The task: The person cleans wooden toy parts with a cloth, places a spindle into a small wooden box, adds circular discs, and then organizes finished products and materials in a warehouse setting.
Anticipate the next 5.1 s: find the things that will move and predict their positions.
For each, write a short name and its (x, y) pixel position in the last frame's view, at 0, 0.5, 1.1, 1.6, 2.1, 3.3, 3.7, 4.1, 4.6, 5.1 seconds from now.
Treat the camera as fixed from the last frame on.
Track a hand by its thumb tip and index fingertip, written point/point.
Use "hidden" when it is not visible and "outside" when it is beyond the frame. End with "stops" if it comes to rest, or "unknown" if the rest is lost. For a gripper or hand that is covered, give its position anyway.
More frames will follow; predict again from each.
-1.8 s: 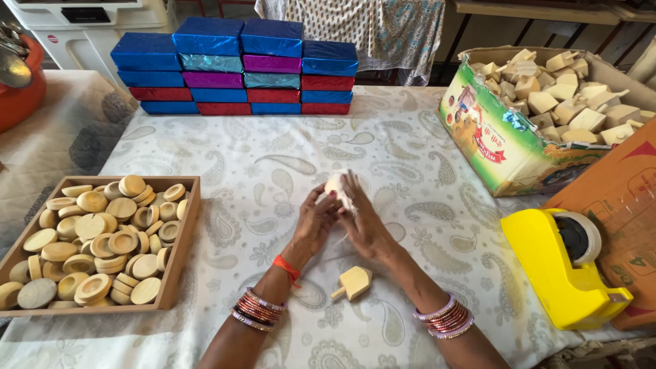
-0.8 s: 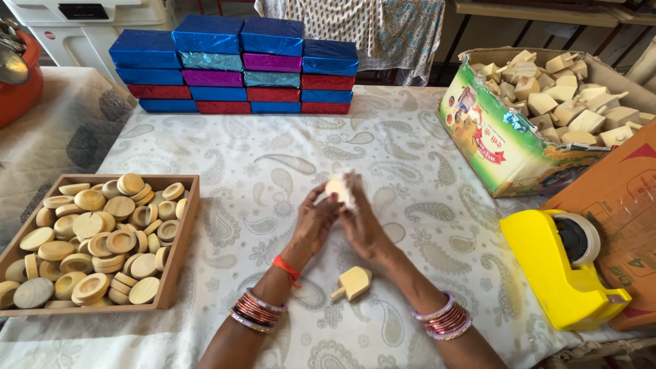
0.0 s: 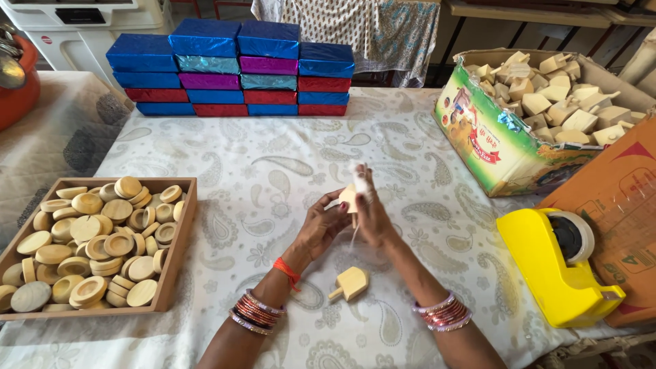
wooden spinning top: (348, 198) (349, 201) (354, 199) (357, 202) (354, 194) (329, 181) (336, 181) (355, 190) stops
white cloth: (361, 181) (361, 180) (370, 181) (371, 182) (366, 179) (334, 202) (353, 193) (372, 174) stops
left hand: (344, 208)/(346, 193) (345, 209)/(346, 194) (349, 207)/(350, 193) (353, 211)/(354, 195) (348, 204)/(348, 185) (325, 190)/(325, 180) (332, 190)/(329, 179) (348, 198)/(349, 185) stops
right hand: (360, 194)/(361, 167) (361, 189)/(357, 175) (376, 203)/(361, 208) (370, 192)/(365, 174) (357, 197)/(358, 169) (336, 220)/(336, 180) (349, 207)/(348, 179) (370, 188)/(356, 183) (366, 189)/(354, 183) (372, 188)/(359, 188)

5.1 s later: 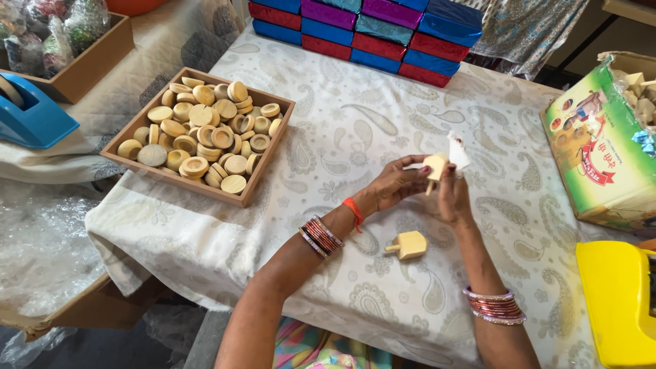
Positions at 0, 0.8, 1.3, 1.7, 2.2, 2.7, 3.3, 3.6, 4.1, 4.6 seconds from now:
wooden spinning top: (435, 167) (421, 162) (419, 166) (398, 150) (399, 155) (407, 166) (419, 181) (425, 189) (424, 182) (400, 161)
white cloth: (457, 153) (443, 170) (433, 162) (416, 172) (407, 169) (409, 170) (413, 167) (430, 172) (421, 172) (410, 172)
left hand: (426, 171)/(429, 160) (421, 167)/(423, 159) (421, 173)/(422, 169) (397, 150)/(394, 154) (396, 159)/(401, 162) (401, 177)/(398, 157) (407, 179)/(390, 145) (429, 203)/(430, 161) (428, 194)/(424, 153) (399, 164)/(402, 165)
right hand: (453, 168)/(435, 166) (465, 164)/(432, 158) (436, 174)/(423, 163) (413, 182)/(418, 153) (405, 189)/(414, 151) (412, 180)/(414, 154) (411, 178)/(421, 154) (437, 174)/(431, 196) (440, 174)/(432, 178) (403, 185)/(418, 154)

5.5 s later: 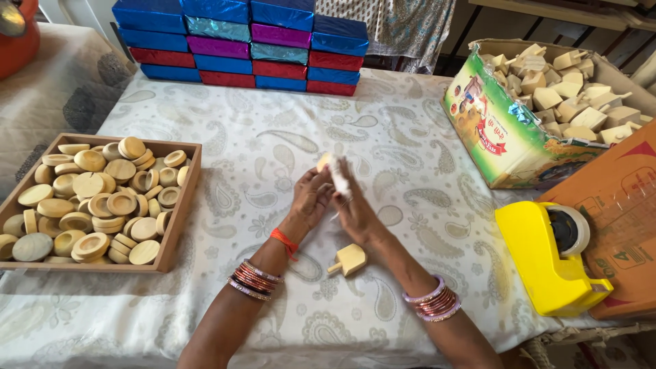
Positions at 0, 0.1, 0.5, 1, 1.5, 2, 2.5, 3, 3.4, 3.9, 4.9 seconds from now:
wooden spinning top: (325, 164) (322, 164) (334, 168) (343, 173) (349, 175) (352, 179) (353, 178) (348, 178) (351, 180) (354, 181) hidden
white cloth: (338, 178) (330, 182) (348, 176) (357, 171) (364, 162) (369, 163) (371, 159) (360, 164) (332, 175) (364, 158) (338, 170)
left hand: (325, 168)/(326, 169) (320, 169)/(322, 168) (334, 171)/(334, 170) (344, 179)/(342, 173) (348, 181)/(346, 176) (351, 184)/(350, 178) (349, 181)/(351, 177) (346, 180)/(352, 179) (322, 170)/(333, 165) (354, 189)/(356, 171) (337, 187)/(334, 173)
right hand: (338, 193)/(343, 160) (330, 199)/(335, 162) (344, 187)/(346, 157) (357, 182)/(348, 169) (363, 175)/(350, 170) (366, 178)/(350, 180) (369, 175)/(356, 171) (362, 178)/(359, 164) (334, 200)/(337, 161) (372, 175)/(360, 160) (344, 191)/(351, 155)

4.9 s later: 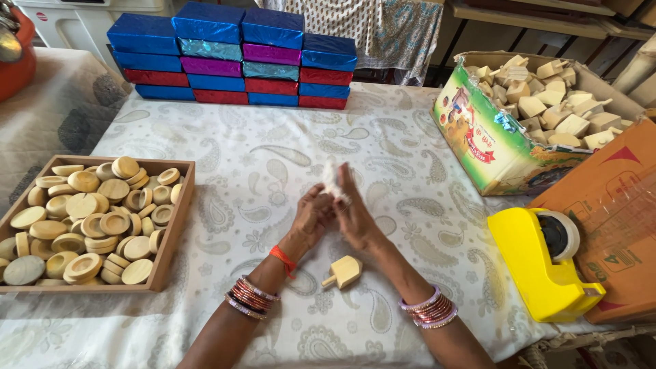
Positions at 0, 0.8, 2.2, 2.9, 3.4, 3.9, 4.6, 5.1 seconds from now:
wooden spinning top: hidden (338, 183) (338, 188) (346, 187) (349, 193) (337, 184) (333, 182) (293, 176)
white cloth: (331, 179) (347, 176) (342, 182) (355, 174) (360, 175) (347, 178) (342, 221) (359, 204)
left hand: (331, 196)/(328, 183) (339, 194)/(339, 178) (340, 197)/(341, 180) (346, 200)/(344, 177) (340, 196)/(345, 185) (338, 191)/(337, 177) (326, 190)/(322, 171) (291, 169)/(292, 165)
right hand: (337, 199)/(343, 164) (354, 189)/(358, 163) (351, 192)/(354, 163) (359, 191)/(365, 159) (366, 188)/(354, 178) (360, 186)/(340, 177) (346, 195)/(333, 207) (368, 176)/(352, 189)

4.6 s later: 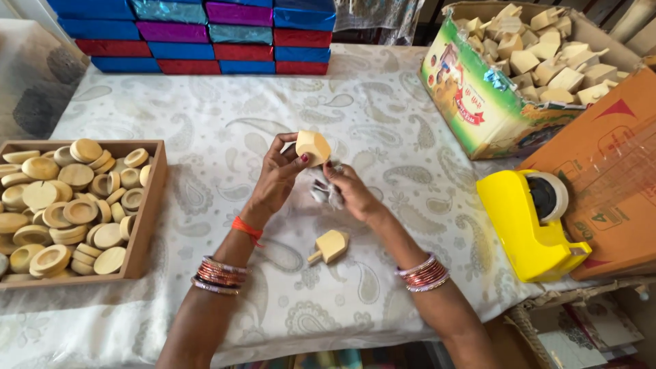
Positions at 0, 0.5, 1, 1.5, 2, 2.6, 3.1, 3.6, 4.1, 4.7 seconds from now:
wooden spinning top: (313, 148) (271, 144) (268, 178) stops
wooden spinning top: (330, 245) (330, 245) (330, 245) (318, 179) (296, 178) hidden hidden hidden (345, 181) (360, 180)
white cloth: (326, 189) (344, 170) (353, 157) (355, 140) (297, 162) (322, 158) (303, 157) (297, 159) (361, 149) (376, 144)
left hand: (306, 156)/(301, 136) (268, 137)/(269, 132) (332, 196)/(317, 183) (317, 167)/(317, 174) (284, 158)/(302, 164) (317, 168)/(319, 154) (305, 161)/(305, 141) (296, 155)/(298, 150) (346, 193)/(342, 172) (236, 174)/(231, 165)
right hand: (328, 161)/(316, 174) (351, 139)/(335, 154) (375, 131)/(354, 136) (360, 133)/(352, 132) (300, 179)/(298, 143) (319, 157)/(321, 128) (302, 171)/(303, 134) (295, 185)/(298, 141) (378, 125)/(358, 131) (396, 127)/(369, 129)

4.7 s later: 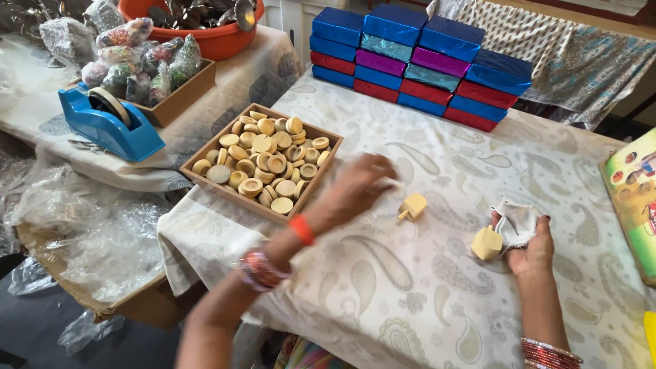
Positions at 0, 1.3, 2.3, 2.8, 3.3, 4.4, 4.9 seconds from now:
wooden spinning top: (487, 244) (487, 244) (487, 244) (487, 244) (487, 244) (487, 244) (515, 268)
white cloth: (516, 222) (515, 229) (517, 230) (514, 228) (510, 233) (534, 235) (554, 236)
left hand: (394, 190)/(395, 182) (266, 124)/(269, 113) (289, 175)/(296, 162) (281, 174)/(285, 169) (283, 163)/(287, 160) (445, 233)/(447, 227) (493, 252)/(502, 239)
right hand: (548, 216)/(514, 206) (548, 223)/(515, 212) (549, 223)/(516, 213) (547, 221)/(513, 212) (544, 226)/(508, 216) (555, 228)/(534, 221) (572, 231)/(557, 223)

